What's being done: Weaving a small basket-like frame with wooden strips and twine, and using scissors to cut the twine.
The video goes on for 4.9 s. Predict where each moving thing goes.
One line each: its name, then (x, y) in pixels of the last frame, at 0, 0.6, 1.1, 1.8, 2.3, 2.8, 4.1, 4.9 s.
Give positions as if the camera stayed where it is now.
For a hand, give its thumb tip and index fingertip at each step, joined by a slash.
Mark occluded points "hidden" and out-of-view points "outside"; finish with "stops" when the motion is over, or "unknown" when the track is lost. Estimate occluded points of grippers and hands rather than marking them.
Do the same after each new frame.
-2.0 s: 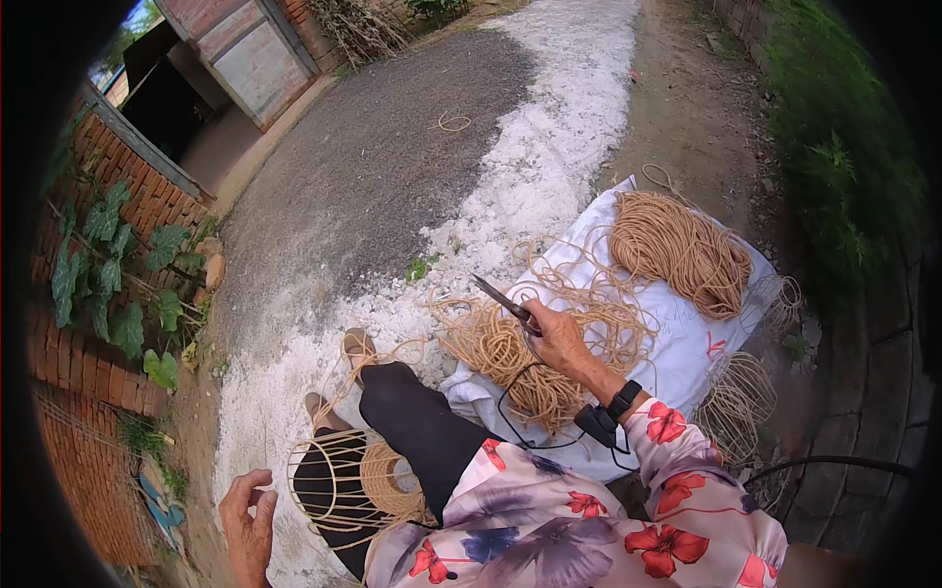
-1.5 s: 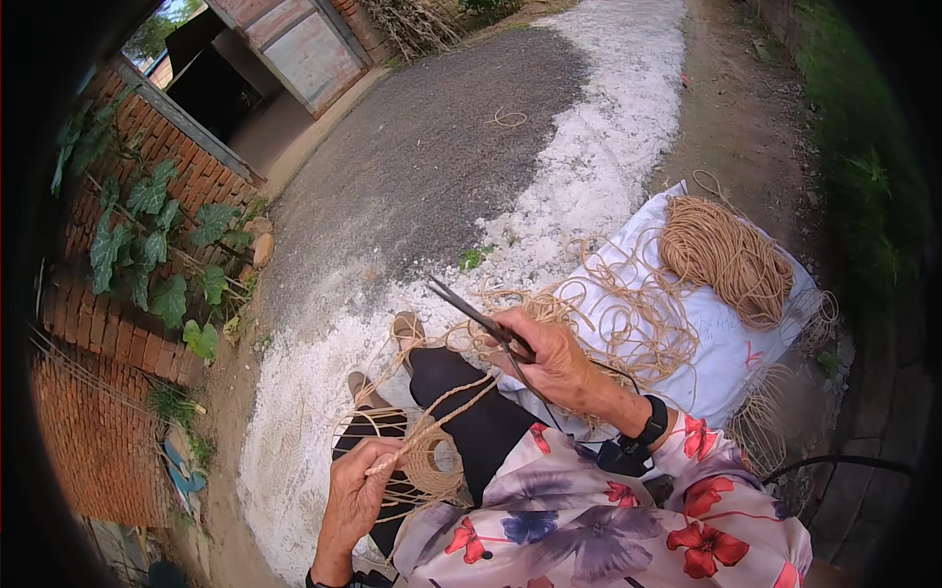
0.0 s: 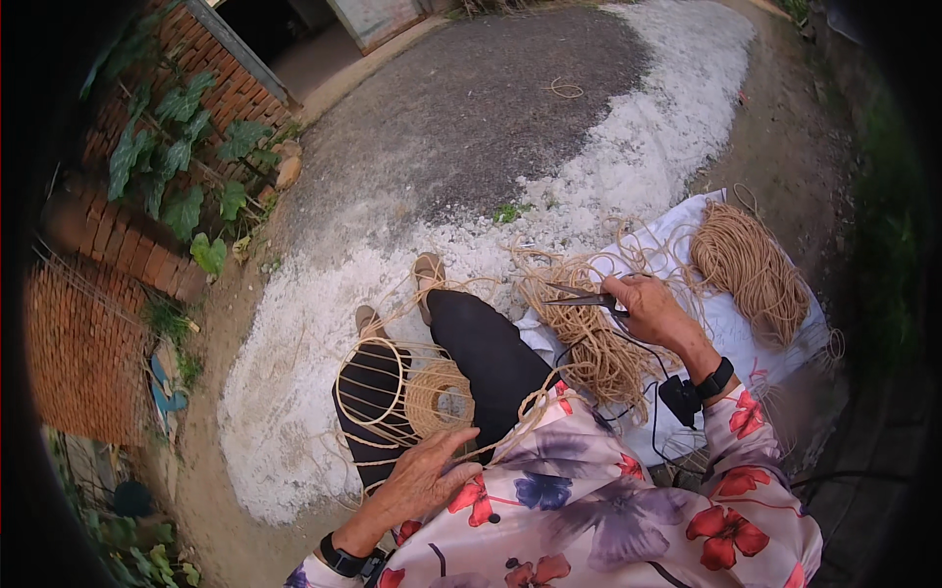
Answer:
dark metal scissors: (593, 300) (511, 372) (644, 200) (669, 218) (246, 277) (347, 219) (537, 152) (491, 329)
length of tan twine: (486, 448) (480, 414) (395, 277) (317, 367) (261, 313) (278, 278) (268, 254) (238, 345)
left hand: (473, 468)/(467, 433) (456, 431)/(454, 427) (160, 369)/(163, 369) (146, 424)/(151, 425) (240, 329)/(245, 327) (194, 299)/(197, 289) (162, 323)/(165, 314) (133, 346)/(133, 333)
right hand: (625, 312)/(613, 295) (529, 411)/(527, 375) (656, 220)/(656, 204) (671, 241)/(672, 223) (268, 323)/(264, 284) (338, 250)/(353, 244) (545, 176)/(549, 169) (507, 339)/(505, 329)

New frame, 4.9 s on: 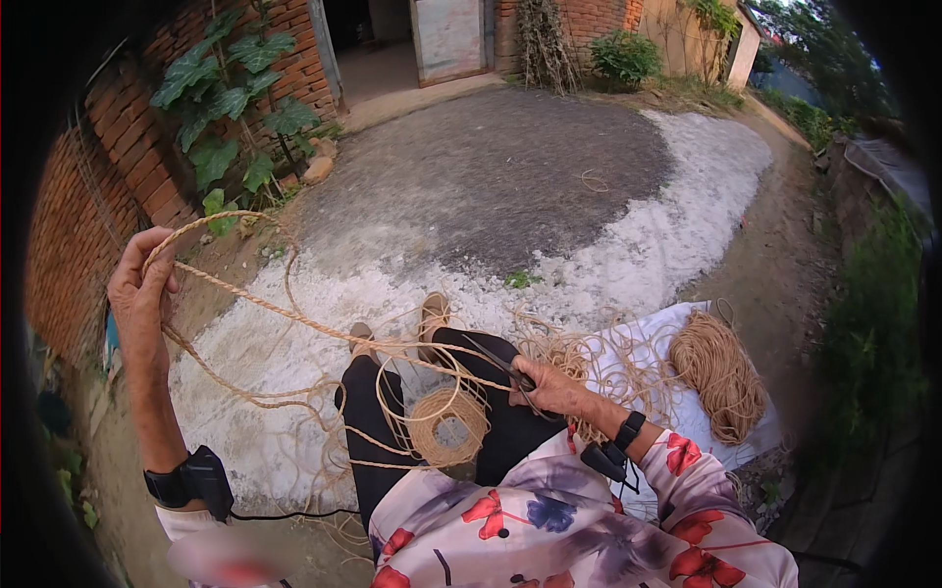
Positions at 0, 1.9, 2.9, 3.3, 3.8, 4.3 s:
dark metal scissors: (509, 370) (764, 174) (401, 425) (391, 382) (467, 485) (629, 324)
length of tan twine: (272, 306) (481, 326) (241, 342) (290, 393) (356, 286) (298, 402)
left hand: (161, 249)/(166, 235) (119, 482)/(118, 483) (118, 269)/(130, 255) (137, 280)/(155, 250) (286, 208)/(283, 207) (194, 460)/(196, 455)
right hand: (521, 383)/(522, 373) (766, 190)/(762, 192) (400, 452)/(409, 434) (377, 395)/(396, 405) (471, 511)/(485, 501) (619, 327)/(624, 339)

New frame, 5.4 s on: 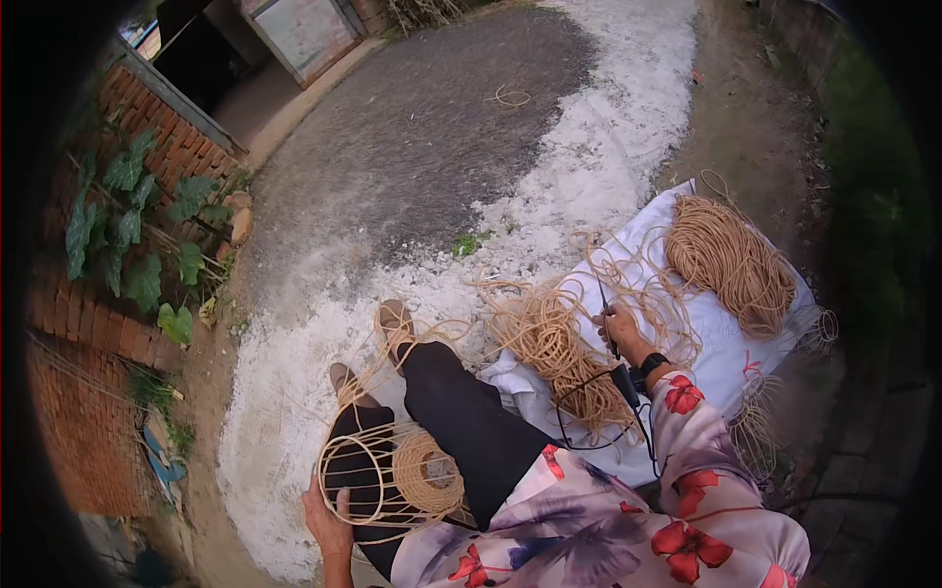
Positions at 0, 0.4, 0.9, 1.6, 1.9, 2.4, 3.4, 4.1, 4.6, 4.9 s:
dark metal scissors: (606, 312) (675, 312) (662, 315) (686, 345) (681, 352) (705, 366) (518, 161) (712, 153) (776, 154) (783, 160)
length of tan twine: (375, 367) (375, 367) (375, 367) (348, 395) (358, 397) (313, 534) (340, 565) stops
length of tan twine: hidden hidden hidden hidden hidden hidden (543, 233) (406, 297) (455, 340) (392, 408)
left hand: (332, 487)/(319, 480) (263, 564)/(266, 567) (297, 475)/(297, 471) (354, 421)/(340, 398) (362, 423)/(363, 412) (265, 546)/(270, 547) (284, 412)/(251, 344) (135, 440)/(147, 443) (161, 492)/(161, 488) (165, 509)/(171, 504)
right hand: (593, 319)/(601, 318) (664, 319)/(669, 320) (652, 321)/(653, 321) (685, 364)/(688, 361) (675, 356)/(679, 358) (692, 369)/(696, 370) (545, 242)/(500, 178) (724, 182)/(725, 158) (775, 174)/(776, 159) (776, 176)/(776, 164)

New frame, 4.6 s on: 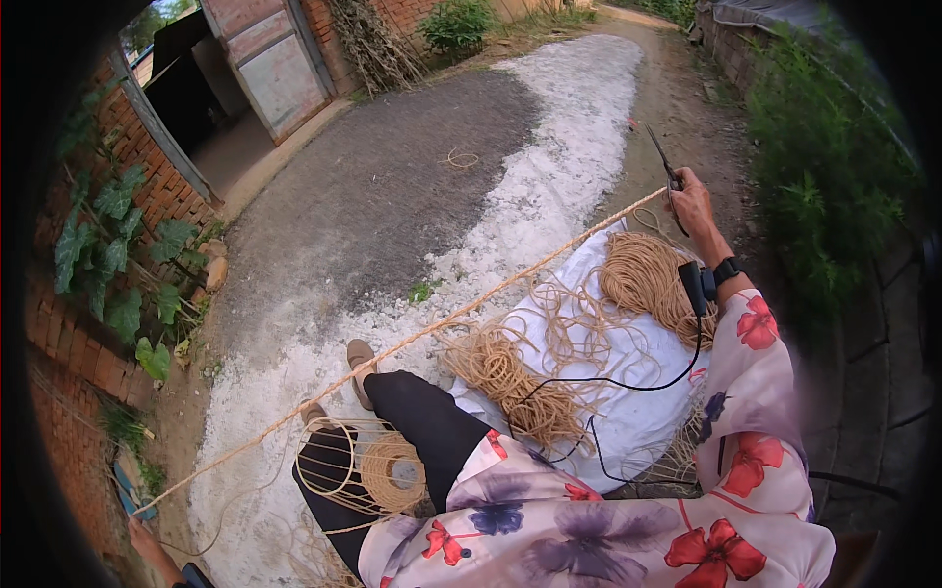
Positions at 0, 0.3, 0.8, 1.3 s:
dark metal scissors: (670, 175) (679, 179) (479, 236) (294, 385)
length of tan twine: (400, 344) (353, 397) (185, 407) (241, 424)
left hand: (134, 515)/(134, 513) (137, 532)/(143, 528) (134, 455)/(148, 459) (269, 454)/(258, 426)
right hand: (670, 192)/(671, 179) (673, 194)/(673, 184) (488, 267)/(491, 232) (325, 416)/(315, 378)

